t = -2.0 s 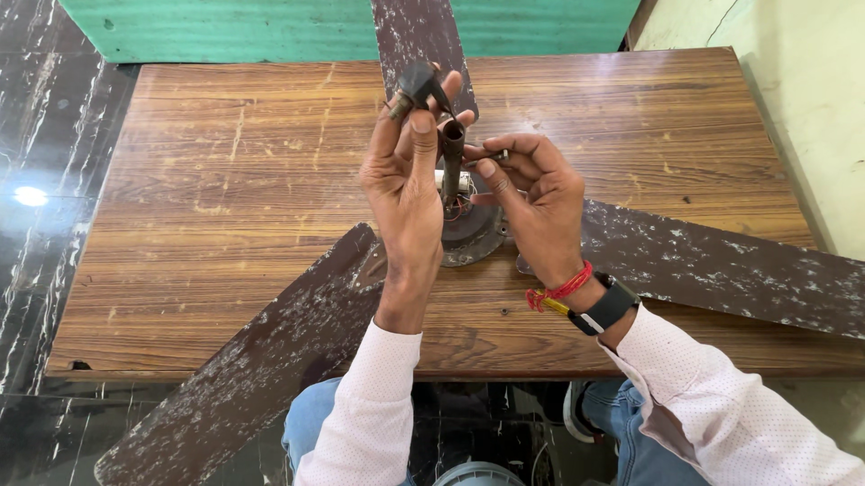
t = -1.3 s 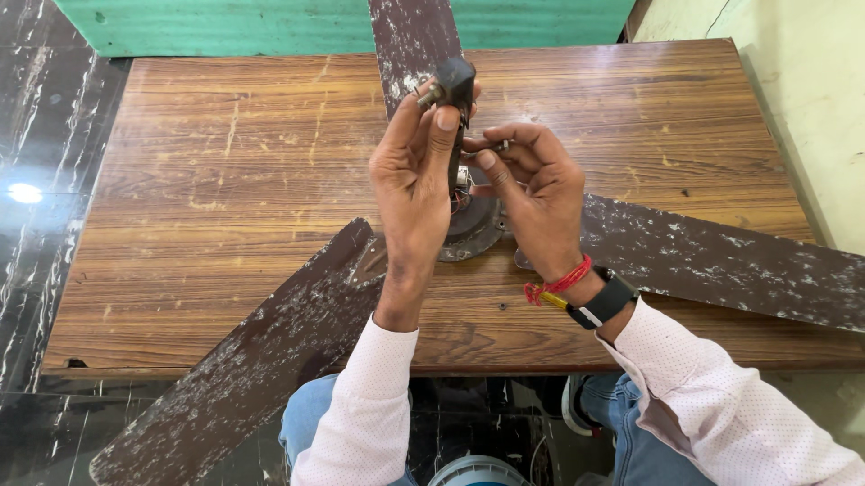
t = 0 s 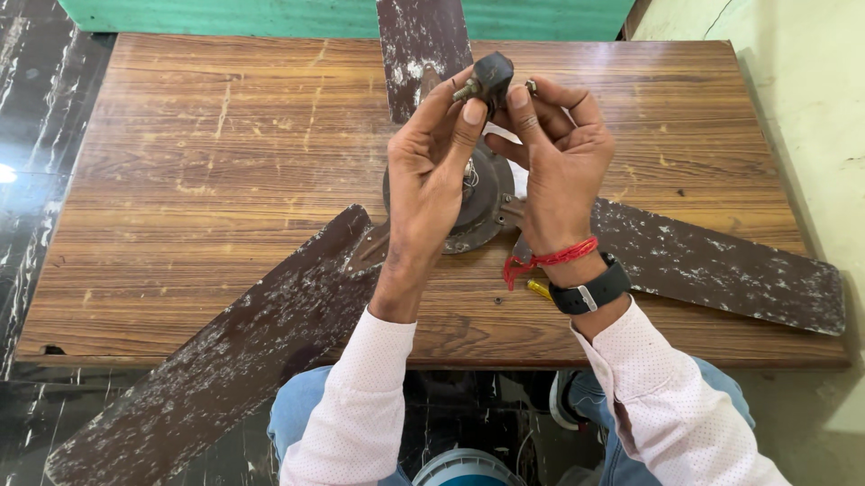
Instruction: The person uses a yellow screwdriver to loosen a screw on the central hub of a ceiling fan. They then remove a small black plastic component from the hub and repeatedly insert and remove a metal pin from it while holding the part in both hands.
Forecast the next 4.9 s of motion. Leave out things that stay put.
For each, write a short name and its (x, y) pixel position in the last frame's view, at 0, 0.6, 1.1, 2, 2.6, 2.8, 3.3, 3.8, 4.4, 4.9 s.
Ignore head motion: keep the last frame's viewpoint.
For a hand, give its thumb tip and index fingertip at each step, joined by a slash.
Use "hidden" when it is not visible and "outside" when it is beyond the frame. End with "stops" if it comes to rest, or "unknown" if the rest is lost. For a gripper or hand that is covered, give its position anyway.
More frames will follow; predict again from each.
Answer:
metal bolt pin: (527, 86) (530, 89) (534, 83) (529, 82) (526, 87) (527, 95) (521, 112) (515, 118) (519, 114) (519, 98)
left hand: (477, 109)/(479, 70) (485, 116)/(481, 71) (483, 125)/(466, 73) (486, 125)/(472, 84) (480, 121)/(472, 72) (477, 120)/(472, 74) (473, 117)/(474, 76) (465, 114)/(469, 77) (481, 128)/(465, 82) (482, 122)/(461, 101)
right hand: (521, 93)/(529, 85) (522, 94)/(534, 89) (529, 89)/(535, 86) (531, 93)/(539, 76) (535, 94)/(540, 78) (539, 95)/(543, 90) (537, 115)/(546, 123) (520, 126)/(541, 135) (527, 119)/(542, 127) (518, 104)/(535, 109)

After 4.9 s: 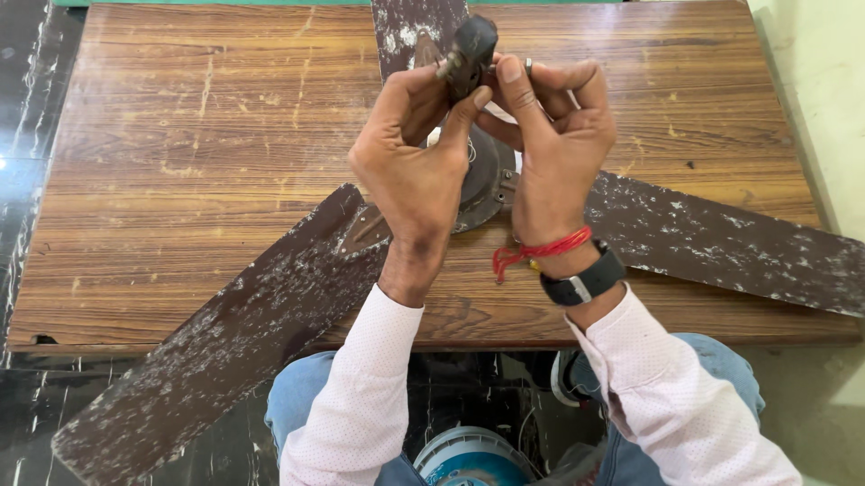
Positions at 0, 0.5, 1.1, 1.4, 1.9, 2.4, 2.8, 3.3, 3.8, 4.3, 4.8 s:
black rubber shackle with metal bracket: (473, 45) (465, 43) (457, 44) (467, 47) (447, 42) (448, 41) (465, 44) (485, 37) (485, 29) (479, 32) (484, 38)
metal bolt pin: (518, 65) (502, 34) (481, 23) (485, 21) (479, 35) (485, 40) (509, 41) (526, 79) (487, 96) (463, 103) (457, 96)
left hand: (478, 92)/(455, 70) (477, 94)/(450, 74) (476, 95)/(443, 78) (471, 91)/(442, 78) (471, 93)/(437, 78) (478, 90)/(433, 73) (476, 92)/(448, 54) (477, 88)/(449, 45) (470, 82)/(445, 47) (465, 87)/(446, 50) (465, 92)/(445, 54)
right hand: (517, 72)/(536, 77) (498, 44)/(511, 33) (480, 54)/(482, 22) (478, 54)/(483, 19) (477, 51)/(478, 28) (479, 53)/(485, 31) (501, 49)/(517, 20) (536, 76)/(552, 60) (487, 123)/(497, 102) (468, 136)/(479, 130) (457, 125)/(466, 123)

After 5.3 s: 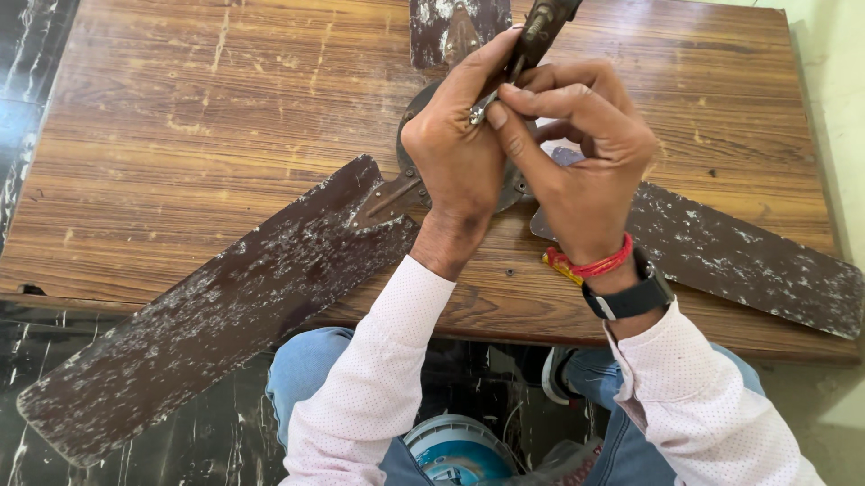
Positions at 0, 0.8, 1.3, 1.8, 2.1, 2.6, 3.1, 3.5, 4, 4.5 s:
metal bolt pin: (515, 73) (507, 81) (500, 78) (504, 75) (508, 74) (498, 63) stops
left hand: (507, 78)/(502, 35) (513, 86)/(504, 54) (497, 85)/(503, 71) (507, 78)/(503, 49) (513, 87)/(510, 45) (509, 79)/(499, 39) (505, 84)/(495, 50) (494, 78)/(484, 47) (501, 83)/(491, 56) (503, 79)/(484, 64)
right hand: (498, 109)/(508, 103) (493, 108)/(548, 33) (519, 96)/(551, 34) (525, 92)/(550, 34) (523, 100)/(555, 33) (533, 92)/(553, 37) (531, 96)/(553, 37) (522, 102)/(548, 41) (520, 106)/(548, 41) (520, 107)/(558, 34)

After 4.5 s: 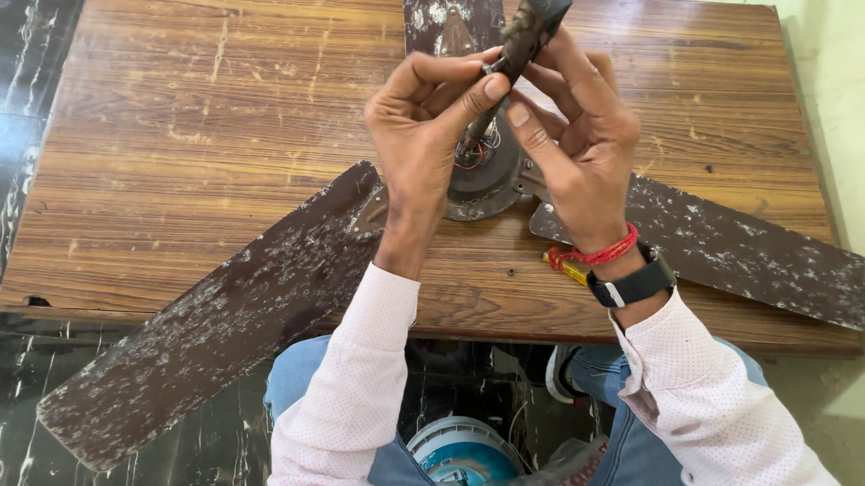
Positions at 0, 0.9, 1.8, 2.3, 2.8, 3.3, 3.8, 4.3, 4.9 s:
black rubber shackle with metal bracket: (538, 20) (517, 31) (507, 42) (509, 39) (520, 29) (523, 18) (537, 9) stops
metal bolt pin: (488, 69) hidden hidden (488, 62) (493, 62) (494, 60) (508, 55) stops
small dark nut: (511, 271) (511, 271) (499, 280) (517, 205) (560, 29) (542, 41) (563, 29) stops
left hand: (495, 84)/(476, 70) (502, 78)/(485, 36) (496, 81)/(493, 49) (492, 82)/(476, 63) (497, 78)/(486, 59) (497, 76)/(489, 60) (510, 72)/(499, 52) stops
right hand: (512, 112)/(548, 40) (521, 108)/(555, 41) (502, 267)/(498, 258) (492, 260)/(494, 249) (566, 40)/(559, 27) (542, 51)/(545, 24) (557, 48)/(555, 18) (560, 56)/(563, 15) (554, 67)/(559, 24)

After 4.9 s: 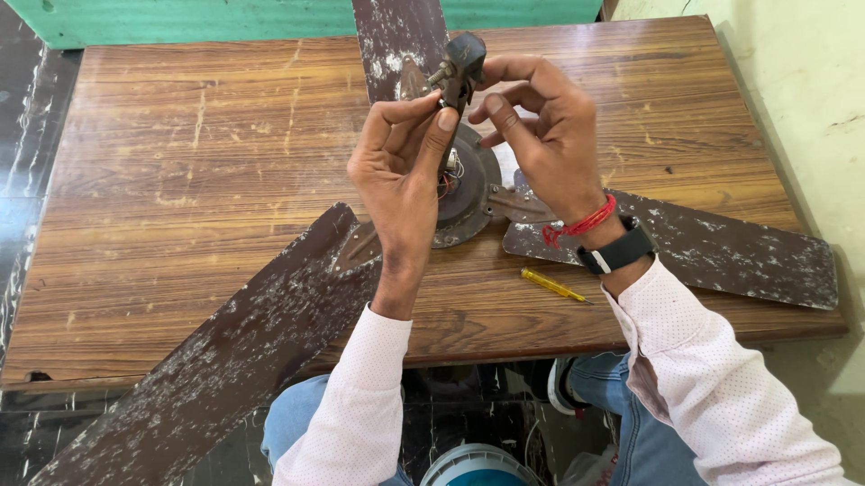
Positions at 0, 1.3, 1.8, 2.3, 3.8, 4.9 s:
right hand: (488, 103)/(486, 66) (486, 108)/(483, 72) (486, 109)/(487, 66) (481, 112)/(482, 71) (477, 122)/(480, 72) (476, 120)/(478, 74)

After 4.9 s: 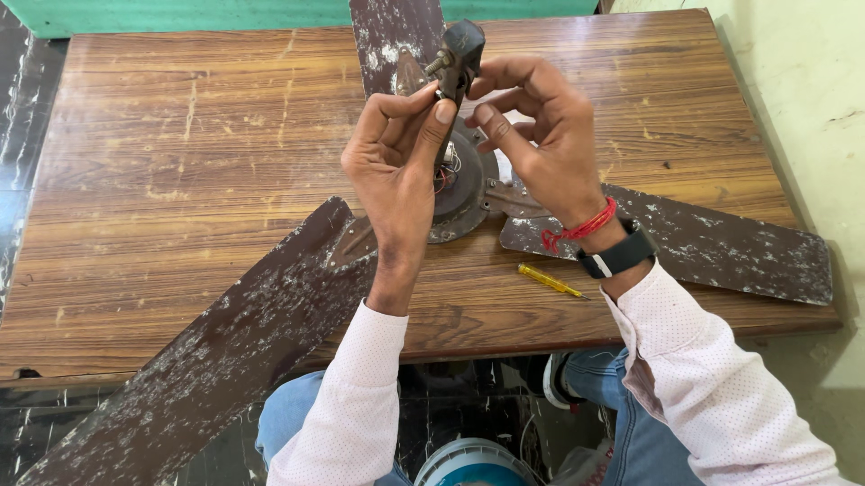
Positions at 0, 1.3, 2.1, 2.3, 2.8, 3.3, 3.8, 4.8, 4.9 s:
right hand: (477, 115)/(480, 67) (473, 115)/(476, 67) (466, 113)/(476, 60) (466, 114)/(477, 63) (464, 119)/(477, 64) (465, 126)/(481, 68) (464, 129)/(477, 77) (532, 64)/(482, 91) (534, 65)/(479, 89)

